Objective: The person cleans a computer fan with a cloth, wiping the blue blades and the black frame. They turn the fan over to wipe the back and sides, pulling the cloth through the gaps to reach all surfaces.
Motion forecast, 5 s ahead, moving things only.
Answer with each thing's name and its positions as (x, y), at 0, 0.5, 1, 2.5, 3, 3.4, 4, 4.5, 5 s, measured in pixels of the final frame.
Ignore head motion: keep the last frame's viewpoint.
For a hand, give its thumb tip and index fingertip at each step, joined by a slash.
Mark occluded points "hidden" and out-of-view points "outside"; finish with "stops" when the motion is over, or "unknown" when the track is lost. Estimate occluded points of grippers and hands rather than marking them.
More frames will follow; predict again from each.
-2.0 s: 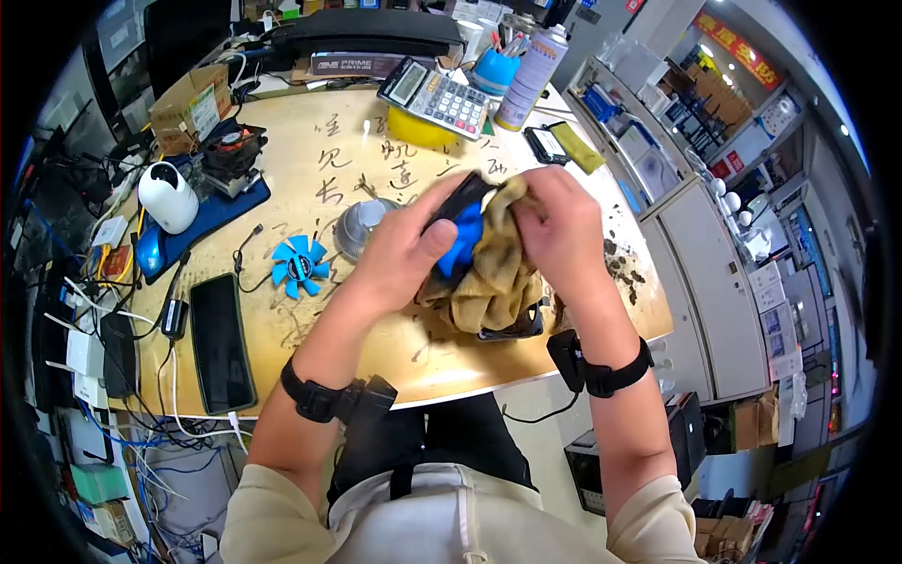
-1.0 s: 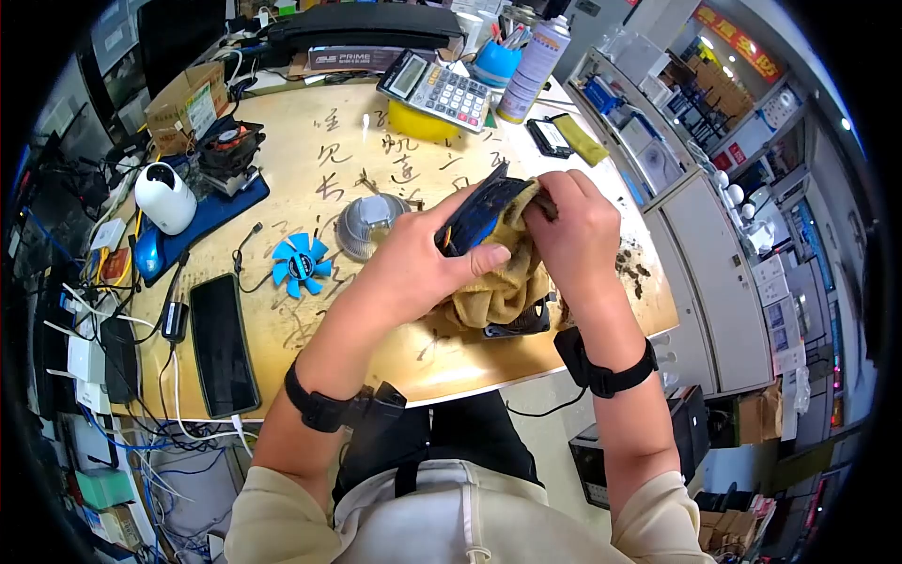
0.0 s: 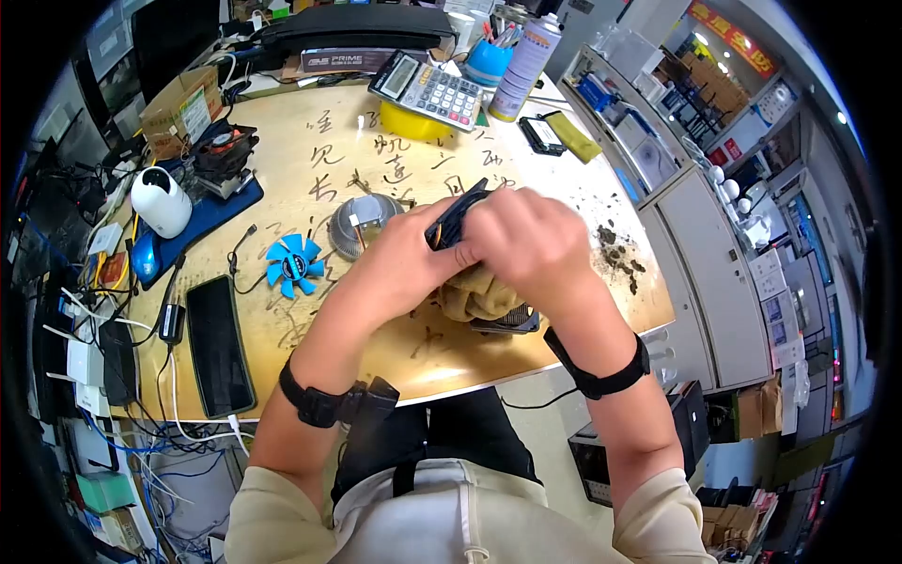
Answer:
black-framed computer fan with blue blades: (455, 219) (468, 214) (465, 222) (482, 234) (464, 205) (461, 226) (387, 174) (406, 184) (412, 188)
tan cleaning cloth: (479, 293) (492, 276) (487, 270) (494, 280) (465, 232) (490, 269) (538, 210) (548, 238) (494, 248)
left hand: (488, 256)/(470, 202) (496, 246)/(468, 191) (466, 275)/(464, 151) (473, 232)/(490, 179) (422, 190)/(469, 226) (443, 209)/(467, 170) (312, 161)/(371, 130) (296, 181)/(389, 135) (307, 182)/(401, 140)
right hand: (486, 229)/(491, 230) (508, 203)/(518, 179) (504, 204)/(495, 201) (505, 203)/(515, 204) (454, 272)/(460, 277) (490, 191)/(501, 198) (610, 172)/(583, 151) (552, 255)/(542, 168) (452, 285)/(496, 170)

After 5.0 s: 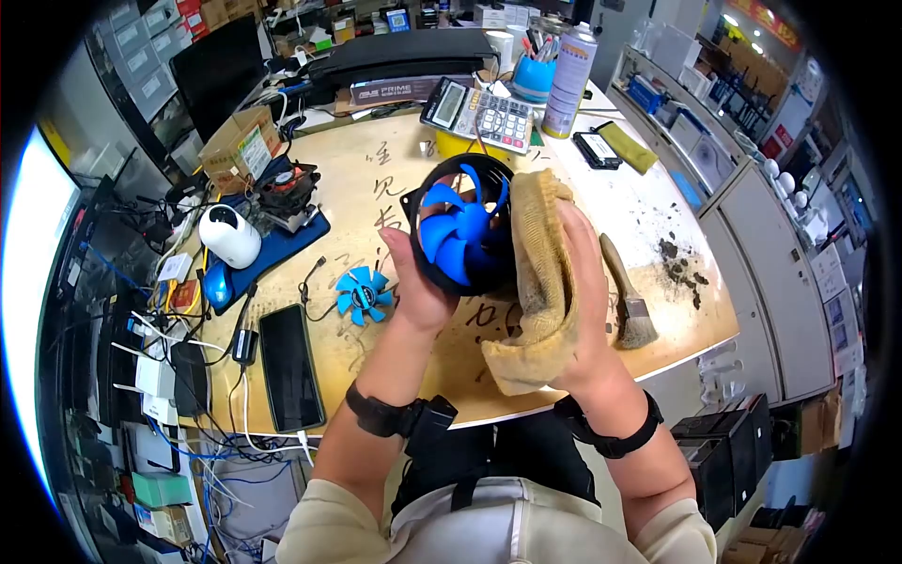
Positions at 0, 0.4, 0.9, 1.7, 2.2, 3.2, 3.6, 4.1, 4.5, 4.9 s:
black-framed computer fan with blue blades: (465, 226) (468, 214) (487, 220) (529, 223) (501, 234) (515, 275) (511, 282) (514, 267) (513, 277) (513, 279)
tan cleaning cloth: (540, 285) (480, 287) (493, 302) (567, 284) (570, 270) (552, 319) (552, 323) (552, 311) (551, 327) (550, 328)
left hand: (364, 228)/(452, 177) (425, 229)/(494, 190) (453, 218)/(497, 191) (538, 282)/(472, 166) (464, 218)/(493, 201) (509, 245)/(523, 249) (507, 246)/(519, 256) (509, 232)/(521, 231) (505, 237)/(532, 249) (505, 243)/(530, 254)
right hand: (501, 322)/(539, 207) (501, 266)/(494, 217) (501, 262)/(497, 232) (589, 207)/(569, 189) (586, 213)/(569, 193) (565, 263)/(550, 205) (559, 278)/(550, 217) (568, 260)/(562, 207) (557, 280)/(543, 224) (557, 279)/(551, 221)

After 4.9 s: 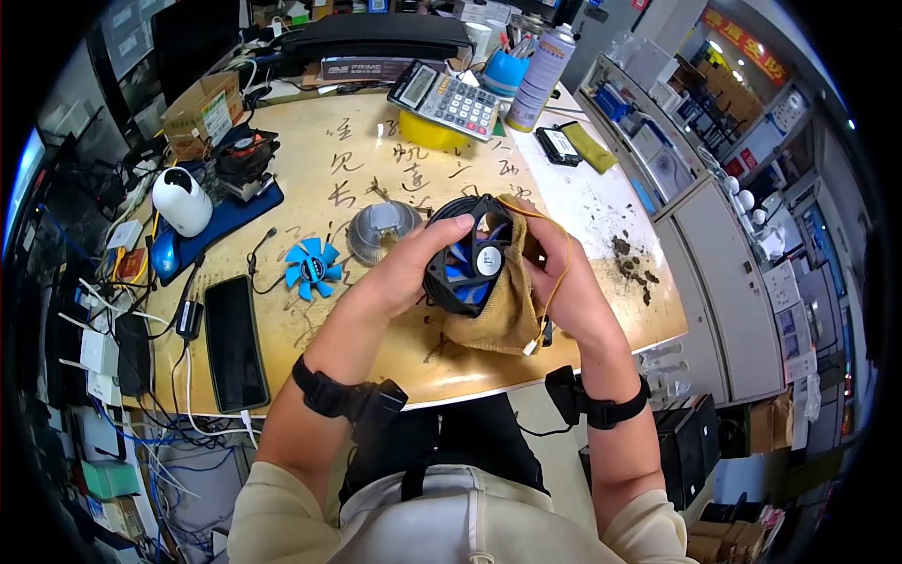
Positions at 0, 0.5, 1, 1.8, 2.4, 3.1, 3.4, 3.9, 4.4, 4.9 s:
left hand: (465, 218)/(489, 232) (471, 220)/(490, 217) (463, 210)/(484, 212) (465, 208)/(488, 218) (459, 210)/(483, 221) (459, 213)/(484, 222) (457, 211)/(480, 209) stops
right hand: (513, 259)/(512, 201) (521, 246)/(520, 194) (522, 245)/(515, 192) (512, 258)/(499, 208) (504, 261)/(499, 207) (504, 257)/(504, 199) (513, 241)/(505, 187) (513, 249)/(513, 194) (519, 237)/(512, 185) (509, 249)/(509, 197)

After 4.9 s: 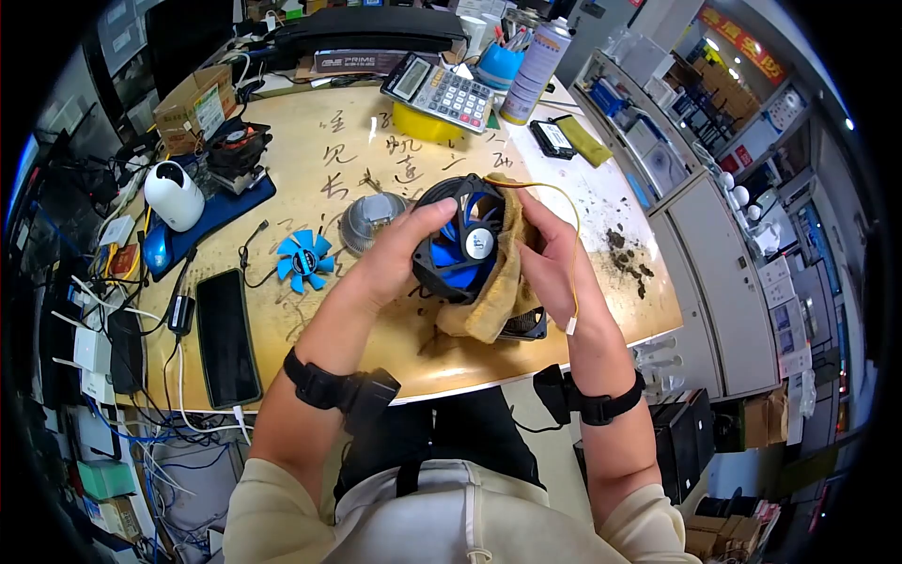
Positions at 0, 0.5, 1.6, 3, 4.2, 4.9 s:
left hand: (448, 200)/(480, 204) (442, 193)/(478, 205) (456, 208)/(479, 203) (461, 216)/(488, 223) (454, 201)/(487, 217) (444, 202)/(484, 206)

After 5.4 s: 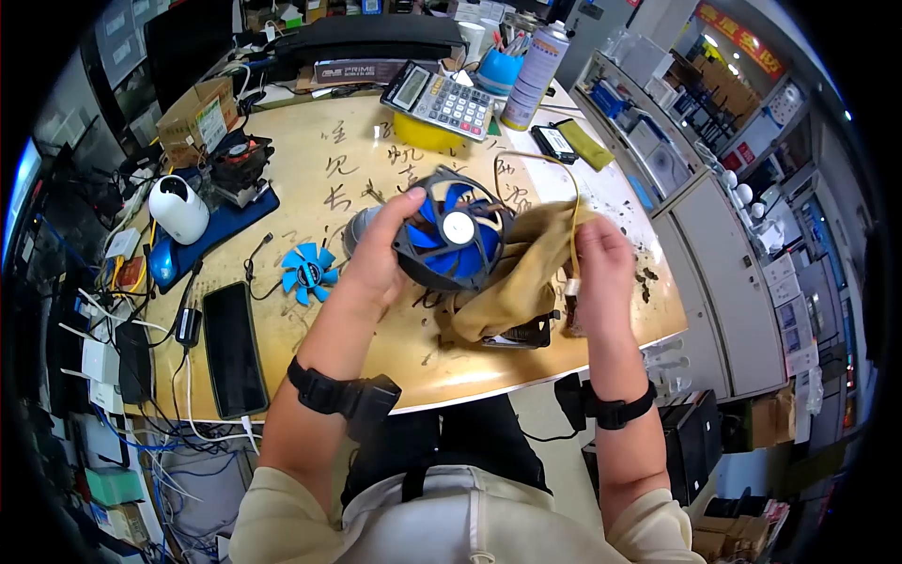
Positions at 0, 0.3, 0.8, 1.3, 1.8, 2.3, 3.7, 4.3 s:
black-framed computer fan with blue blades: (454, 230) (460, 220) (430, 195) (442, 206) (460, 227) (443, 217) (432, 185) (418, 182)
tan cleaning cloth: (521, 275) (555, 244) (448, 262) (468, 265) (510, 247) (484, 199) (453, 276) (527, 236)
left hand: (411, 188)/(450, 193) (421, 188)/(460, 192) (430, 206)/(449, 206) (450, 208)/(461, 219) (451, 204)/(468, 196) (443, 199)/(455, 192) (442, 204)/(418, 177) (386, 175)/(389, 160)
right hand: (579, 226)/(566, 219) (646, 193)/(625, 182) (468, 212)/(472, 198) (489, 222)/(495, 220) (524, 223)/(519, 210) (477, 235)/(471, 215) (456, 224)/(467, 217) (613, 203)/(595, 178)

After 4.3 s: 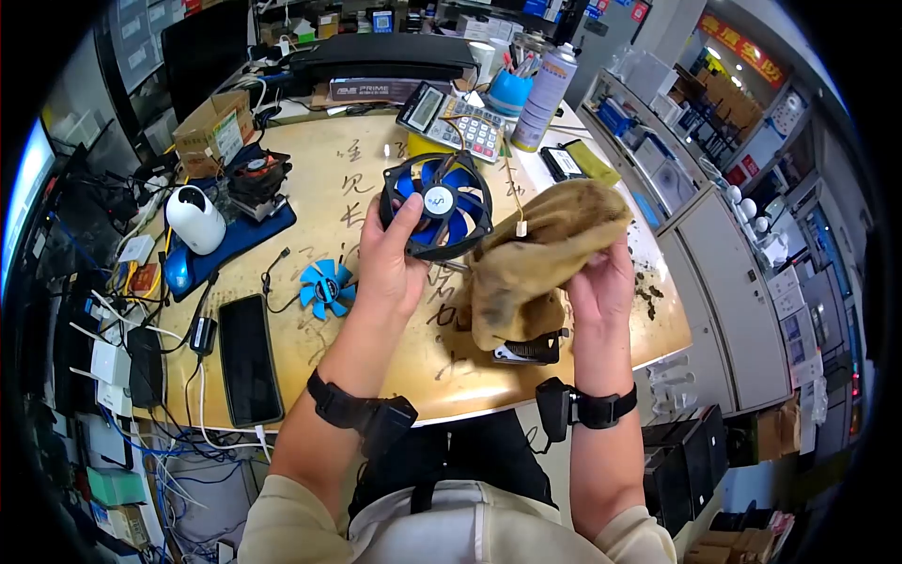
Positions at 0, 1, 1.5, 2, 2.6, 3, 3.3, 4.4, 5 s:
black-framed computer fan with blue blades: (437, 204) (479, 215) (453, 226) (428, 195) (469, 208) (498, 208) (478, 201) (708, 303) (707, 433)
tan cleaning cloth: (538, 257) (517, 278) (525, 249) (443, 254) (505, 267) (540, 263) (587, 226) (814, 310) (713, 473)
left hand: (407, 197)/(408, 182) (433, 204)/(460, 198) (409, 194)/(447, 187) (409, 205)/(433, 183) (478, 228)/(404, 163) (471, 221)/(444, 186) (441, 201)/(416, 183) (704, 287)/(668, 264) (705, 423)/(702, 401)
right hand: (620, 225)/(603, 201) (545, 205)/(536, 209) (567, 262)/(527, 191) (444, 259)/(453, 202) (548, 195)/(533, 190) (562, 200)/(558, 189) (662, 189)/(640, 162) (862, 313)/(866, 285) (730, 475)/(732, 450)

